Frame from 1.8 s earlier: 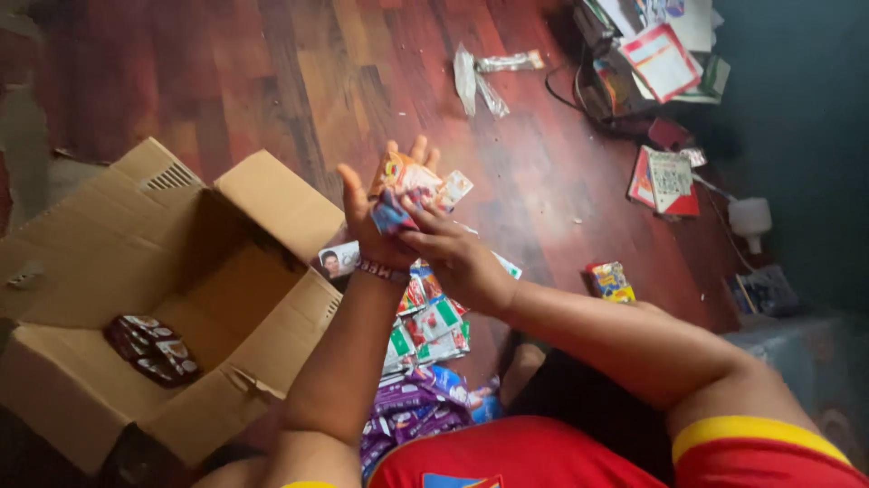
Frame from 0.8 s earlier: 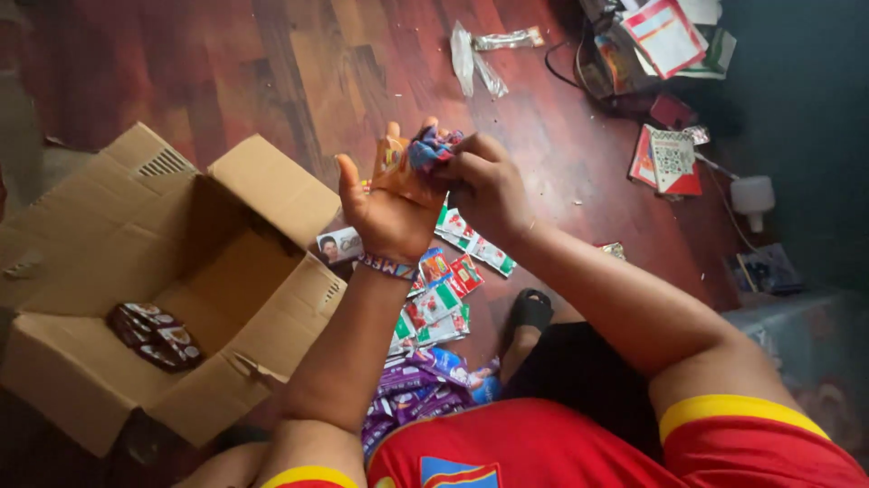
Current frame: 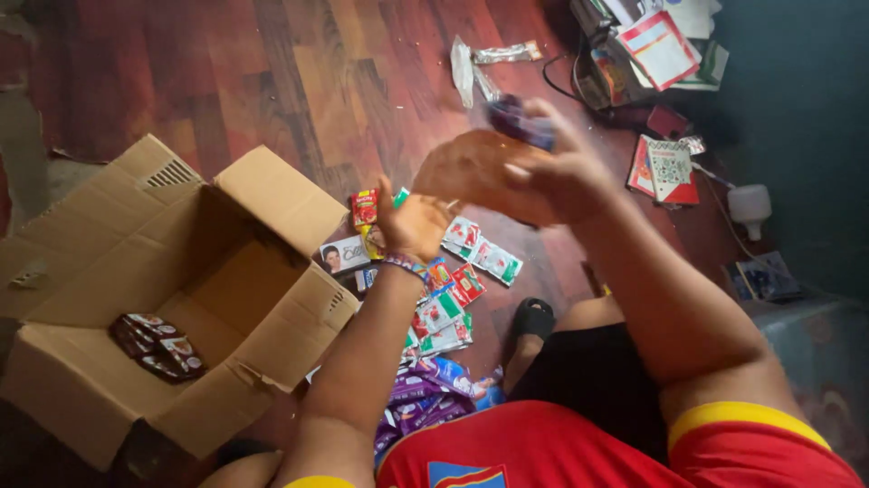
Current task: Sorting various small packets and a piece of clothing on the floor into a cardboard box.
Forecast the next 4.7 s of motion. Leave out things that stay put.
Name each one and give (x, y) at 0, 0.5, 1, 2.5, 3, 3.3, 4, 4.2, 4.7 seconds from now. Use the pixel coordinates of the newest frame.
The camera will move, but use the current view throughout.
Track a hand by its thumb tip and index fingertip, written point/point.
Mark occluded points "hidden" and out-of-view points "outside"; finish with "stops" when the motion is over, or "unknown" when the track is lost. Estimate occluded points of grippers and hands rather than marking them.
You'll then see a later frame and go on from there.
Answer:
red and blue plaid cloth: (521, 123) (572, 187) (504, 208) (401, 188) (417, 156) (406, 176) (422, 155) (419, 164) (427, 143)
strip of orange sachets: (472, 174) (470, 214) (461, 216) (424, 168) (437, 231) (421, 160) (452, 265) (449, 271) (436, 224)
left hand: (384, 177)/(451, 177) (437, 186)/(397, 163) (422, 184)/(458, 184) (374, 149)/(421, 114) (346, 161)/(414, 112) (349, 162)/(410, 114) (356, 167)/(421, 124) (360, 160)/(422, 122) (367, 156)/(426, 121)
right hand: (516, 166)/(510, 117) (549, 183)/(564, 177) (467, 187)/(470, 183) (418, 227)/(403, 204) (410, 202)/(403, 192) (415, 215)/(398, 194) (418, 207)/(397, 186) (419, 200)/(401, 169) (421, 195)/(399, 177)

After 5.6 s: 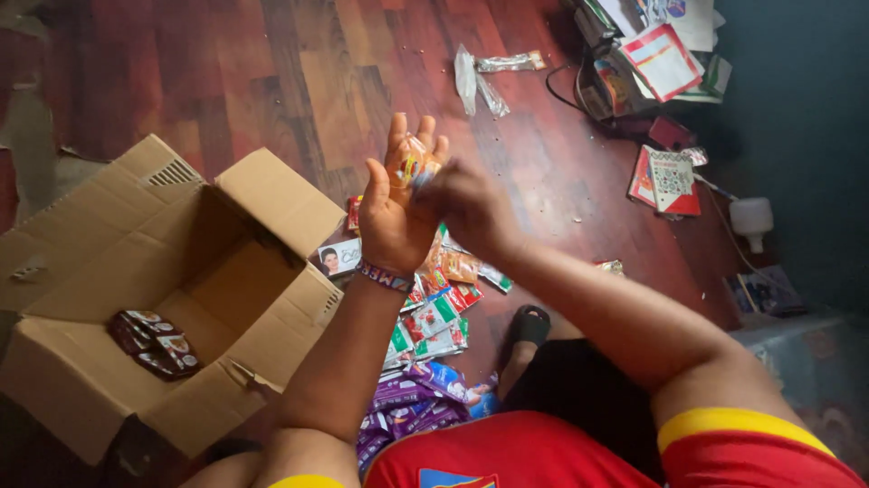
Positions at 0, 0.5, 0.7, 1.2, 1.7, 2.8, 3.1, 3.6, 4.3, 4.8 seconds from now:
red and blue plaid cloth: (426, 183) (418, 189) (435, 161) (502, 155) (465, 218) (413, 198) (412, 193) (414, 195) (518, 231) (444, 130)
strip of orange sachets: (421, 183) (416, 181) (427, 195) (437, 206) (431, 192) (400, 164) (406, 165) (405, 162) (413, 205) (442, 218)
left hand: (363, 163)/(398, 116) (366, 161)/(405, 119) (375, 163)/(416, 123) (363, 143)/(421, 114) (325, 170)/(407, 133) (361, 164)/(406, 130) (367, 170)/(421, 133) (360, 166)/(420, 133) (339, 150)/(402, 122) (371, 169)/(434, 148)
right hand: (434, 200)/(422, 194) (431, 213)/(417, 201) (439, 187)/(421, 180) (501, 122)/(493, 113) (450, 192)/(445, 188) (409, 231)/(400, 211) (417, 215)/(403, 206) (413, 221)/(399, 207) (495, 216)/(480, 213) (456, 166)/(453, 136)

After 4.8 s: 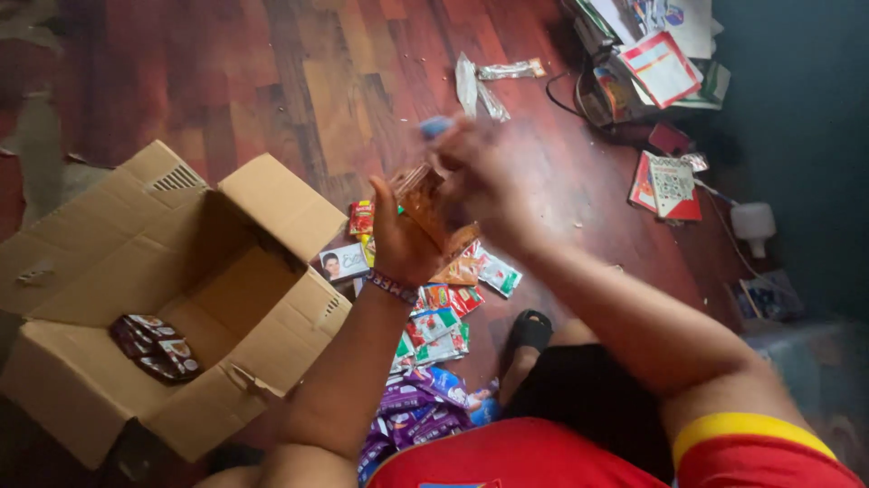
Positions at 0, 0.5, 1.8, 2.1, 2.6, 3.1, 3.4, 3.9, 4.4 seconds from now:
red and blue plaid cloth: (443, 138) (400, 213) (453, 270) (458, 229) (487, 226) (469, 220) (460, 215) (462, 204) (472, 165)
strip of orange sachets: (434, 217) (391, 183) (467, 270) stops
left hand: (371, 176)/(433, 156) (333, 176)/(378, 146) (412, 166)/(409, 158) (447, 196)/(436, 166) (483, 203)/(468, 194) (414, 162)/(402, 165) (366, 196)/(369, 188) (378, 201)/(388, 187) (401, 178)/(416, 142)
right hand: (454, 172)/(451, 144) (417, 270)/(387, 236) (485, 194)/(486, 188) (472, 195)/(464, 191) (466, 165)/(480, 154) (534, 173)/(531, 162) (567, 163)/(559, 150) (542, 180)/(540, 170) (577, 106)/(571, 108)

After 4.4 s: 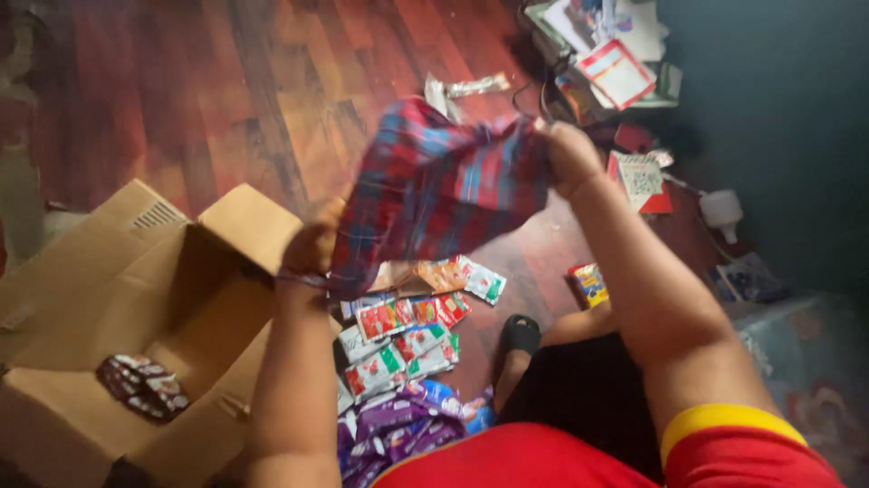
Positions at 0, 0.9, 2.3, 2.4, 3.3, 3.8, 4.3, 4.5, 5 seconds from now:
red and blue plaid cloth: (437, 187) (444, 252) (418, 255) (417, 253) (431, 236) (424, 213) (431, 226) (417, 230) (413, 224)
left hand: (366, 206)/(380, 170) (429, 235)/(420, 239) (414, 205)/(414, 204) (413, 209)/(407, 202) (404, 196)/(399, 195) (357, 204)/(363, 194) (373, 218)/(359, 215) (362, 196)/(351, 198) (355, 196)/(353, 186)
right hand: (533, 123)/(528, 125) (501, 151)/(497, 149) (419, 200)/(422, 199) (421, 202)/(423, 199) (433, 193)/(426, 175) (466, 157)/(462, 146) (467, 157)/(466, 166) (469, 156)/(468, 170) (473, 169)/(469, 165)

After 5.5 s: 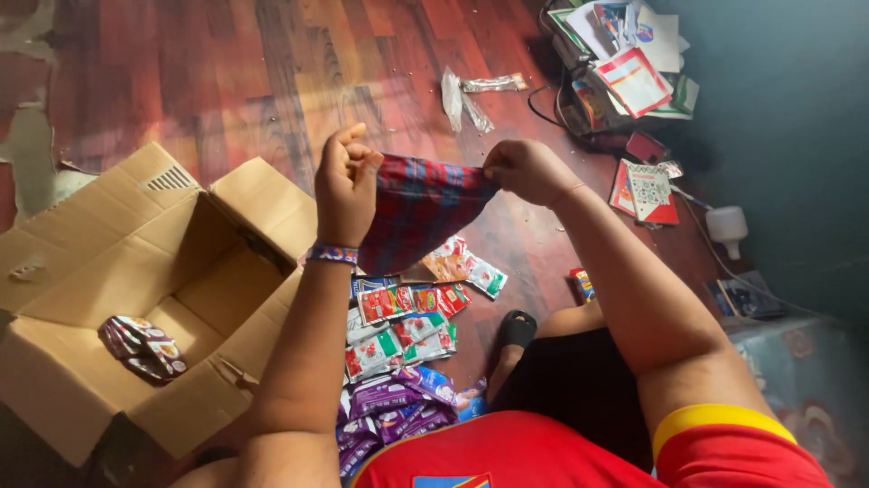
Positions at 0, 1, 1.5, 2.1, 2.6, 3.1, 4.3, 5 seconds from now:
red and blue plaid cloth: (418, 207) (470, 191) (431, 224) (397, 206) (419, 196) (426, 165) (444, 207) (415, 247)
left hand: (378, 154)/(366, 132) (375, 213)/(378, 209) (397, 189)/(424, 200) (381, 198)/(392, 150) (379, 176)/(377, 149) (387, 184)/(379, 138) (396, 196)/(375, 143) (386, 218)/(406, 195)
right hand: (490, 175)/(491, 174) (540, 121)/(537, 124) (406, 279)/(395, 274) (452, 189)/(424, 207) (459, 186)/(454, 149) (478, 167)/(484, 106) (483, 167)/(478, 160) (453, 245)/(449, 231)

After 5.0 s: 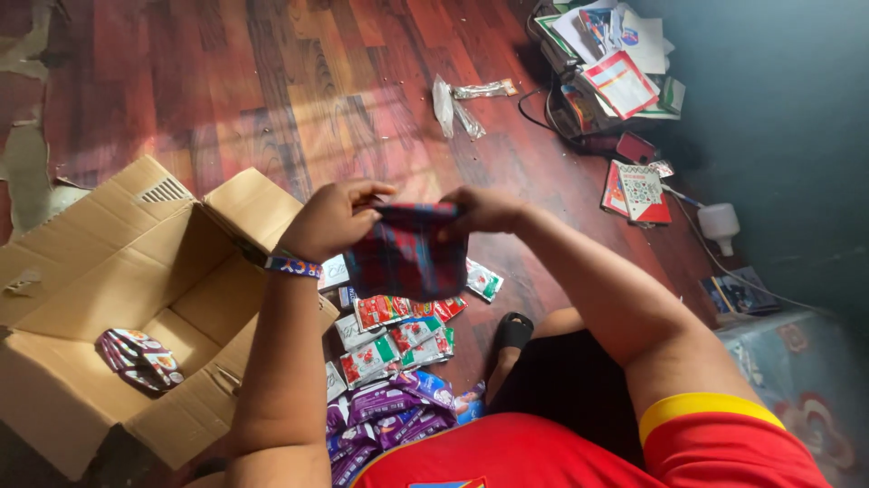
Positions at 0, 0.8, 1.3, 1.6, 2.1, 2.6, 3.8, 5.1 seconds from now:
red and blue plaid cloth: (409, 249) (407, 197) (410, 186) (421, 198) (426, 187) (419, 184) (410, 193) (447, 214)
left hand: (379, 221)/(397, 199) (364, 159)/(340, 124) (365, 159)/(346, 128) (381, 182)/(348, 139) (387, 196)/(383, 172) (393, 189)/(378, 160) (388, 181)/(352, 162) (405, 259)/(401, 258)
right hand: (447, 247)/(443, 233) (498, 133)/(437, 152) (453, 176)/(449, 135) (456, 178)/(453, 147) (462, 177)/(459, 144) (466, 147)/(455, 147) (431, 188)/(425, 179) (454, 217)/(445, 201)

